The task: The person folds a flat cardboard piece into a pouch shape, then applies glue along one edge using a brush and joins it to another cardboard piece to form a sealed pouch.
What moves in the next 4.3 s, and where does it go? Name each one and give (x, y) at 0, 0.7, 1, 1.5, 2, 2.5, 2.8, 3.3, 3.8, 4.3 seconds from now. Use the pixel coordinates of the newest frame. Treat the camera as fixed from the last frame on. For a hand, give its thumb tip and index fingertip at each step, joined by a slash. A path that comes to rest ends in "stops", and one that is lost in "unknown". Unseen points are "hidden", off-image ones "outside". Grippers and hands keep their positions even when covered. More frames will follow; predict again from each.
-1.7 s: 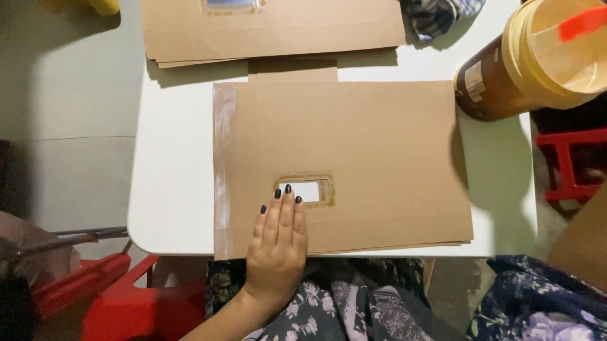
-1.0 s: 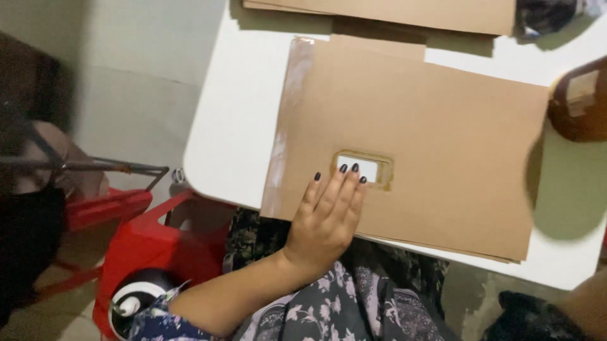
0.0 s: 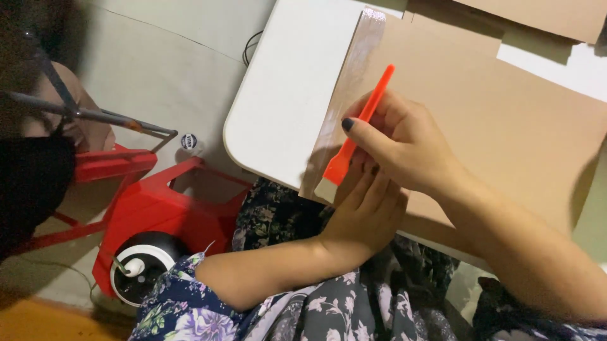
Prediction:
orange glue brush: (357, 134) (360, 127) (360, 128) (375, 156) (419, 132) (397, 163) (426, 114) (423, 61) (432, 48) (442, 56)
right hand: (349, 122)/(350, 125) (353, 124)/(349, 125) (352, 124)/(349, 123) (370, 155)/(371, 147) (404, 132)/(411, 130) (393, 160)/(398, 151) (411, 109)/(422, 107) (410, 57)/(421, 59) (422, 36)/(436, 37) (426, 51)/(438, 52)

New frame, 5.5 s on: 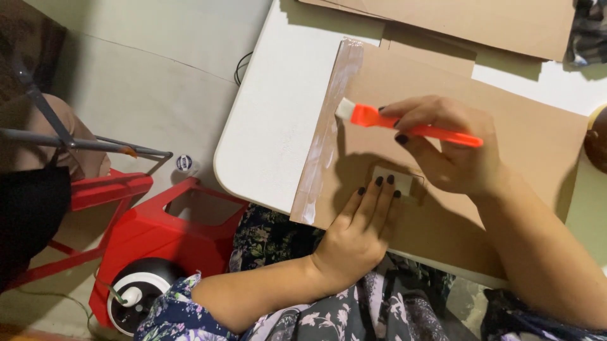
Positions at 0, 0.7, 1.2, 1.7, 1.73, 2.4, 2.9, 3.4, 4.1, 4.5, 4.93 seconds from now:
orange glue brush: (409, 125) (420, 133) (420, 123) (407, 184) (407, 181) (387, 242) (361, 289) (357, 281) (340, 272) (346, 281) (364, 274)
left hand: (388, 220)/(398, 199) (386, 221)/(399, 199) (386, 223)/(400, 198) (390, 217)/(396, 202) (389, 218)/(397, 201) (395, 230)/(403, 197) (392, 220)/(400, 194) stops
right hand: (401, 133)/(402, 131) (414, 146)/(408, 141) (410, 135)/(410, 126) (402, 198)/(396, 188) (401, 196)/(397, 187) (387, 252)/(377, 246) (350, 293)/(353, 282) (348, 284)/(352, 276) (334, 282)/(334, 273) (338, 285)/(340, 275) (351, 280)/(352, 271)

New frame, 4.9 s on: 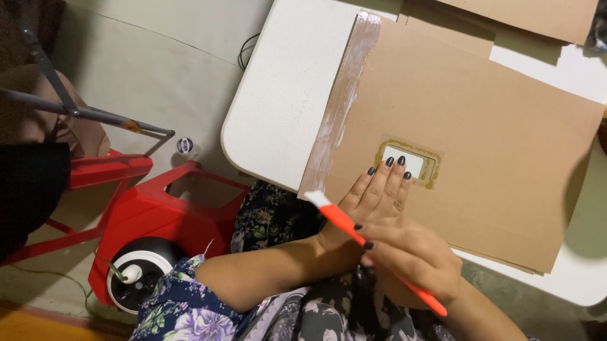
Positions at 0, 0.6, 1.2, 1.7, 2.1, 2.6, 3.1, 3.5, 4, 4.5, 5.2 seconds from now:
orange glue brush: (376, 252) (415, 246) (399, 216) (467, 55) (424, 20) (438, 14) (455, 13) (453, 11) (399, 0) outside outside
left hand: (399, 208)/(410, 177) (400, 207)/(410, 180) (400, 211)/(409, 181) (396, 203)/(406, 181) (394, 206)/(403, 192) (394, 206)/(405, 190) (394, 206)/(406, 188) (394, 206)/(407, 186) (393, 206)/(389, 203) (390, 207)/(396, 189) (390, 208)/(403, 183)
right hand: (361, 259)/(364, 249) (421, 250)/(398, 251) (398, 221)/(384, 213) (447, 55)/(451, 47) (418, 16)/(414, 15) (424, 10)/(427, 6) (445, 8)/(445, 5) (440, 4)/(441, 2) outside/(397, 0) outside outside

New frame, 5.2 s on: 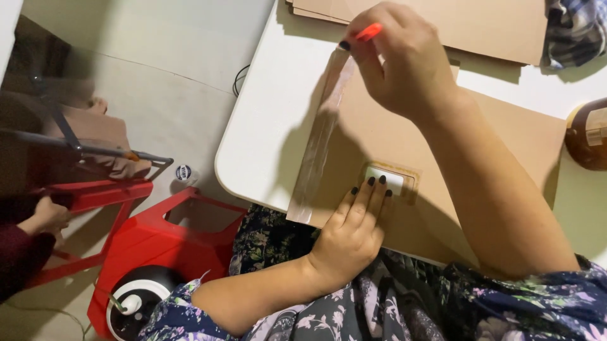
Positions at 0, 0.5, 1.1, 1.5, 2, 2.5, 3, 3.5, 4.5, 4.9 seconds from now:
orange glue brush: (361, 37) (364, 128) (383, 140) (382, 115) (390, 88) (387, 136) (378, 172) outside outside outside
brown cardboard sheet with window: (423, 155) (423, 155) (423, 155) (423, 155) (423, 155) (423, 155) (423, 155) (423, 155) (417, 172) (401, 163)
left hand: (376, 221)/(387, 197) (385, 216)/(389, 196) (381, 221)/(392, 195) (382, 220)/(388, 203) (385, 219)/(390, 205) (382, 218)/(391, 199) (377, 223)/(384, 205) (376, 219)/(394, 198) (397, 285)/(398, 201) (483, 287)/(497, 224)
right hand: (352, 36)/(357, 39) (351, 124)/(354, 125) (374, 144)/(369, 142) (377, 125)/(372, 124) (386, 95)/(382, 93) (382, 144)/(378, 138) (375, 186)/(368, 178) outside outside (531, 218)/(534, 216)

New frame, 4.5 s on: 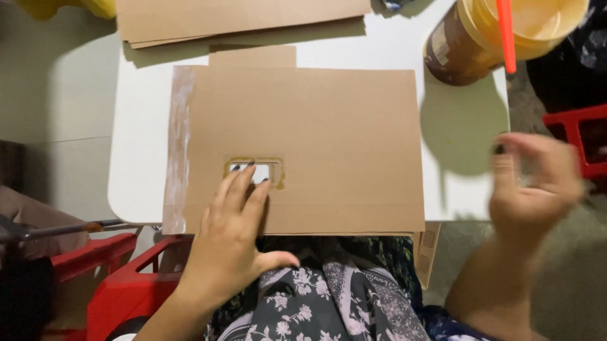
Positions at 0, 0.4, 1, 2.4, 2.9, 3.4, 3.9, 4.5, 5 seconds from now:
brown cardboard sheet with window: (294, 150) (292, 146) (288, 146) (279, 150) (275, 146) (275, 144) stops
left hand: (303, 262)/(272, 183) (394, 235)/(382, 172) (395, 231)/(381, 172) (388, 221)/(370, 163) (388, 221)/(369, 162) (387, 222)/(369, 162) (381, 169)/(382, 142) (390, 121)/(384, 111) (391, 120)/(382, 111)
right hand: (498, 143)/(501, 137) (415, 156)/(422, 152) (407, 83)/(407, 83) (396, 124)/(404, 130) (401, 161)/(407, 161) (402, 187)/(407, 182) (403, 184)/(408, 184) (394, 192)/(407, 182) (394, 187)/(396, 168)

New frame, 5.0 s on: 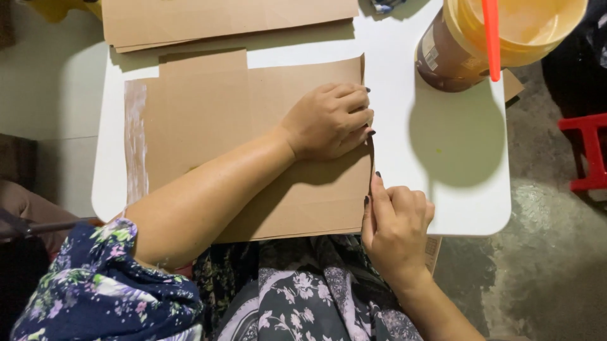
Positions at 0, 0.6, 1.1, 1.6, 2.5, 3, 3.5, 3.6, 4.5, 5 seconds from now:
left hand: (370, 129)/(361, 120) (372, 116)/(359, 112) (358, 78)/(359, 78) (362, 77)/(363, 78) (374, 93)/(377, 61) (377, 168)/(378, 132) (372, 81)/(367, 50) (379, 80)/(367, 48) (388, 163)/(364, 84) (373, 143)/(355, 49)
right hand: (371, 199)/(374, 179) (337, 209)/(364, 159) (345, 224)/(364, 174) (357, 183)/(359, 141) (345, 239)/(361, 203) (348, 239)/(363, 203) (346, 240)/(363, 205) (348, 244)/(364, 211) (359, 252)/(367, 230) (363, 253)/(367, 232)

